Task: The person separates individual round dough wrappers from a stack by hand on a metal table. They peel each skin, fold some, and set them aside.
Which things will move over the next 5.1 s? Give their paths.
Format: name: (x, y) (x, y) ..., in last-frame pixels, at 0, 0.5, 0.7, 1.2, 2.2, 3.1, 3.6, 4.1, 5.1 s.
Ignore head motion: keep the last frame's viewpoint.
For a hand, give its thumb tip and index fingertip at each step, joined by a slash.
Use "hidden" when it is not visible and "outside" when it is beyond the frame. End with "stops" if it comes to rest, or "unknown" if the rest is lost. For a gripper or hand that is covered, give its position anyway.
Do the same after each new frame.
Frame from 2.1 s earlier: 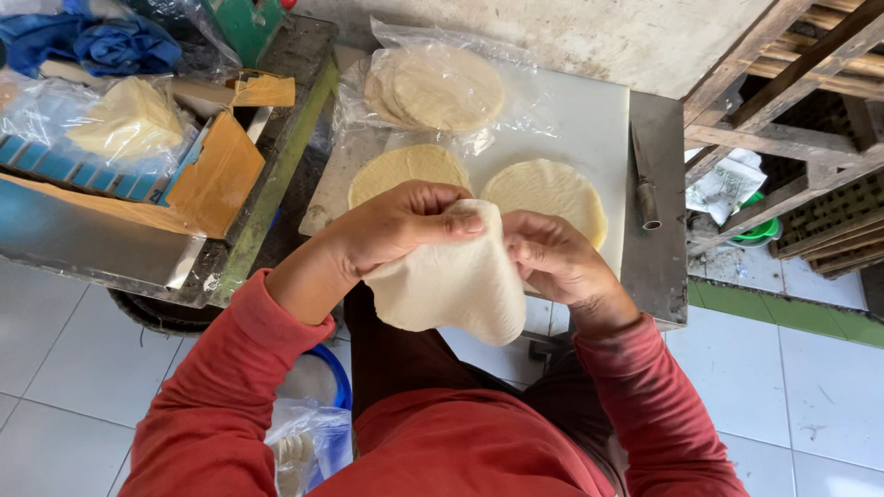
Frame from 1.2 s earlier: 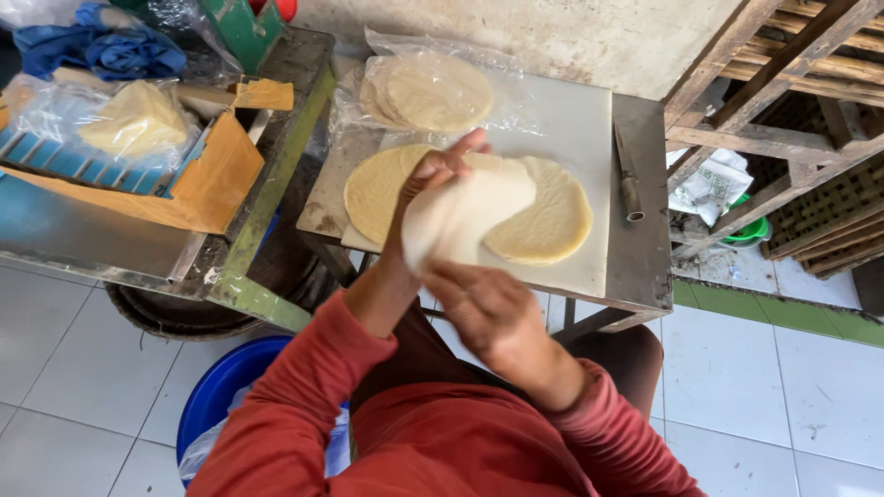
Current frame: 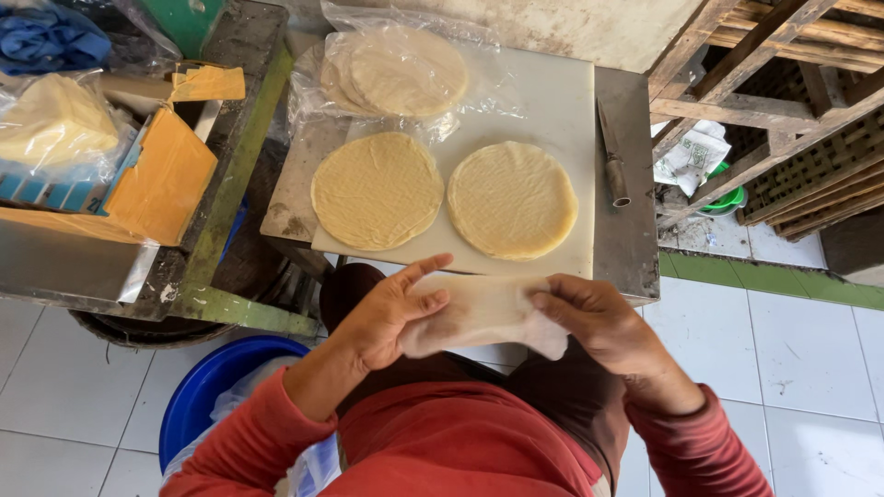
thin round dough wrapper: (483, 311) (518, 122) (511, 158) (515, 186) (513, 196) (512, 199) (511, 199) (504, 190) (504, 190)
left hand: (440, 292)/(452, 260) (471, 132)/(455, 47) (470, 186)/(489, 169) (480, 229)/(484, 220) (477, 243)/(479, 235) (494, 252)/(497, 235) (494, 265)/(499, 229) (389, 244)/(382, 233) (399, 273)/(405, 265)
right hand: (542, 302)/(526, 302) (574, 130)/(576, 129) (555, 177)/(551, 174) (568, 214)/(564, 203) (569, 235)/(563, 223) (554, 221)/(558, 212) (510, 205)/(515, 169) (466, 207)/(466, 185) (399, 212)/(403, 210)

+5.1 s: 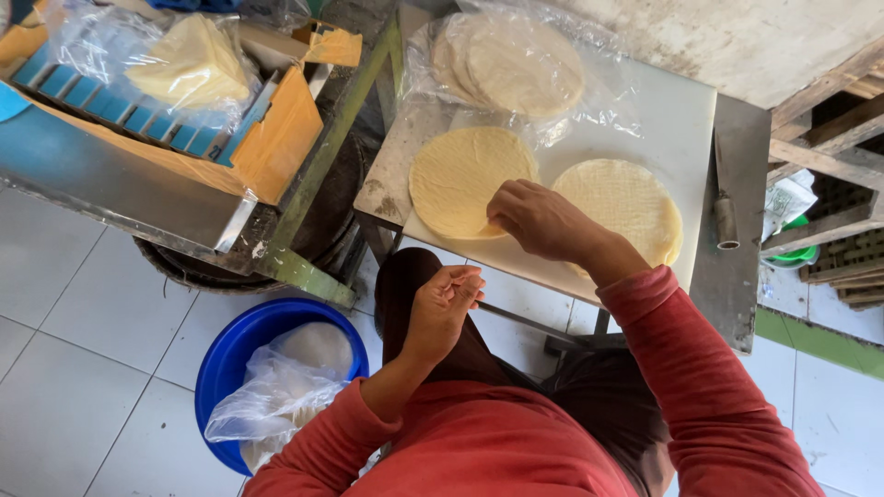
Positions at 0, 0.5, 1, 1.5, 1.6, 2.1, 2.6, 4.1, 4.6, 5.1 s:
stack of round dough wrappers: (472, 182) (443, 203) (444, 202) (446, 209) (447, 207) (429, 225) (448, 244) (473, 146) (454, 191) (454, 191)
thin round dough wrapper: hidden hidden hidden (456, 226) (457, 232) (458, 236) (479, 244) (597, 215) (614, 232) (617, 230)
left hand: (477, 281)/(482, 273) (425, 219)/(437, 214) (427, 225)/(432, 212) (440, 239)/(433, 204) (440, 237)/(432, 199) (408, 211)/(419, 211) (442, 225)/(453, 219) (408, 125)/(424, 111) (425, 183)/(381, 139) (585, 317)/(595, 275)
right hand: (493, 220)/(497, 218) (424, 234)/(430, 220) (430, 218)/(438, 190) (445, 221)/(447, 203) (453, 221)/(455, 206) (467, 219)/(464, 209) (489, 212)/(483, 216) (598, 259)/(595, 250) (627, 289)/(627, 275) (645, 307)/(651, 283)

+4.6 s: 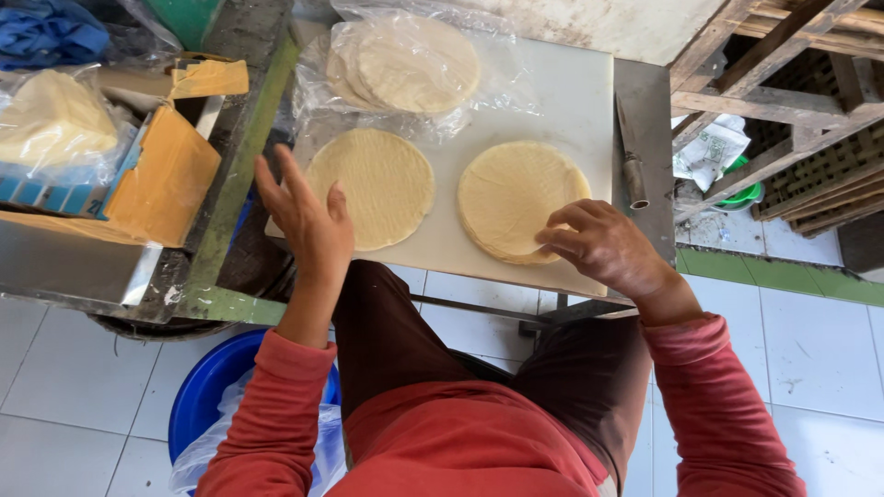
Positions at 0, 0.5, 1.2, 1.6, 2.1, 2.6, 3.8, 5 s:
left hand: (335, 187)/(276, 153) (514, 288)/(517, 245) (541, 299)/(543, 254) (553, 264)/(544, 251) (555, 251)/(549, 249) (564, 244)/(550, 244) (551, 272)/(568, 235) (480, 185)/(475, 177)
right hand: (545, 252)/(542, 239) (563, 267)/(564, 243) (589, 206)/(595, 210) (592, 208)/(585, 197) (581, 209)/(586, 192) (577, 210)/(585, 190) (579, 200)/(587, 194) (537, 213)/(549, 175)

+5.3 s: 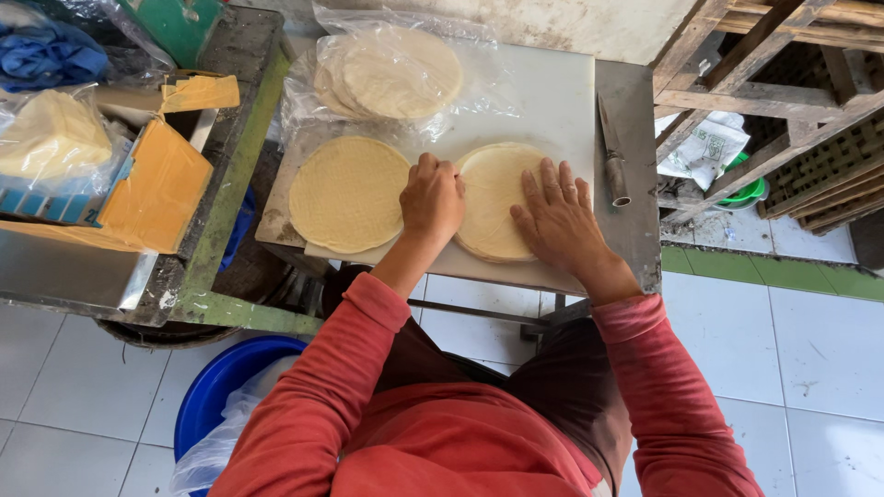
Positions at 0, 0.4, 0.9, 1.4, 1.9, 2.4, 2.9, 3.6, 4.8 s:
left hand: (460, 181)/(454, 178) (454, 177)/(449, 174) (514, 206)/(508, 174) (540, 244)/(547, 199) (536, 250)/(548, 207) (529, 225)/(552, 207) (541, 223)/(569, 196) (549, 211)/(570, 194) (544, 233)/(548, 200)
right hand: (517, 208)/(529, 173) (515, 208)/(528, 173) (533, 210)/(545, 173) (569, 220)/(578, 196) (572, 238)/(557, 229) (574, 241)/(560, 222) (573, 245)/(567, 218) (577, 239)/(558, 230) (554, 227)/(570, 184)

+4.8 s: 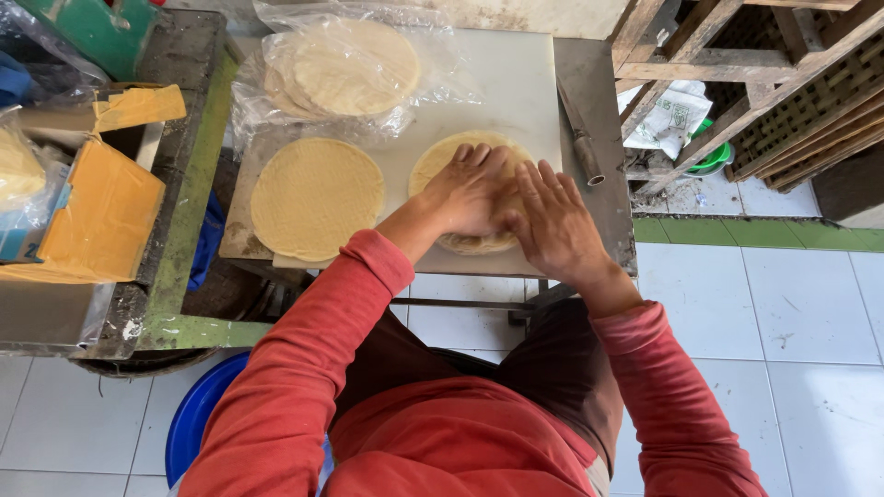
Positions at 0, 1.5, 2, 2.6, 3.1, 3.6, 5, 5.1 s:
stack of round dough wrappers: (318, 199) (318, 199) (318, 199) (318, 199) (321, 184) (319, 220) (317, 224) (328, 220)
thin round dough wrapper: (474, 191) (472, 192) (469, 197) (457, 184) stops
left hand: (508, 220)/(509, 186) (501, 234)/(496, 169) (503, 216)/(511, 163) (249, 228)/(229, 209) (242, 236)/(242, 217) (229, 216)/(269, 190) (277, 258)/(307, 207) (309, 257)/(319, 218)
right hand: (515, 214)/(527, 169) (507, 209)/(525, 172) (513, 217)/(536, 178) (335, 246)/(332, 224) (286, 238)/(284, 236) (299, 272)/(296, 266) (300, 268)/(303, 259) (311, 261)/(316, 247)

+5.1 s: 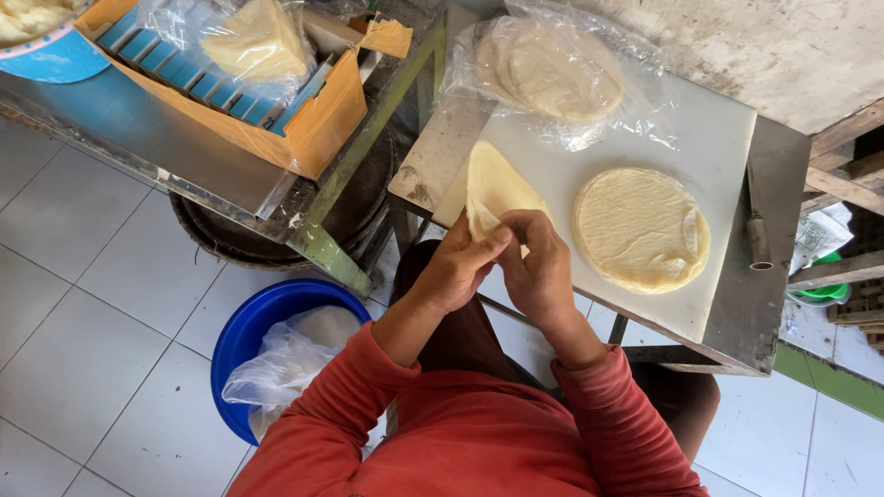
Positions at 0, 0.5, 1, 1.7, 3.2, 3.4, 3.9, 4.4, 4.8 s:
stack of round dough wrappers: (503, 202) (516, 214) (529, 220) (518, 251) (507, 237) (511, 208) (522, 184) (499, 171) (499, 171)
thin round dough wrapper: hidden hidden (514, 223) (527, 256) (578, 245) (606, 233) (663, 250) (731, 245) (730, 152)
left hand: (498, 229)/(507, 197) (497, 254)/(514, 222) (495, 254)/(514, 250) (493, 228)/(509, 233) (453, 202)/(471, 200) (464, 165)/(476, 173) (494, 133)/(482, 136) (687, 231)/(726, 178) (687, 136)/(671, 132)
right hand: (497, 233)/(507, 222) (503, 230)/(506, 225) (506, 226)/(518, 218) (518, 223)/(530, 220) (644, 224)/(620, 229) (681, 228)/(660, 230) (773, 231)/(747, 240) (790, 199)/(747, 210) (808, 125)/(789, 133)

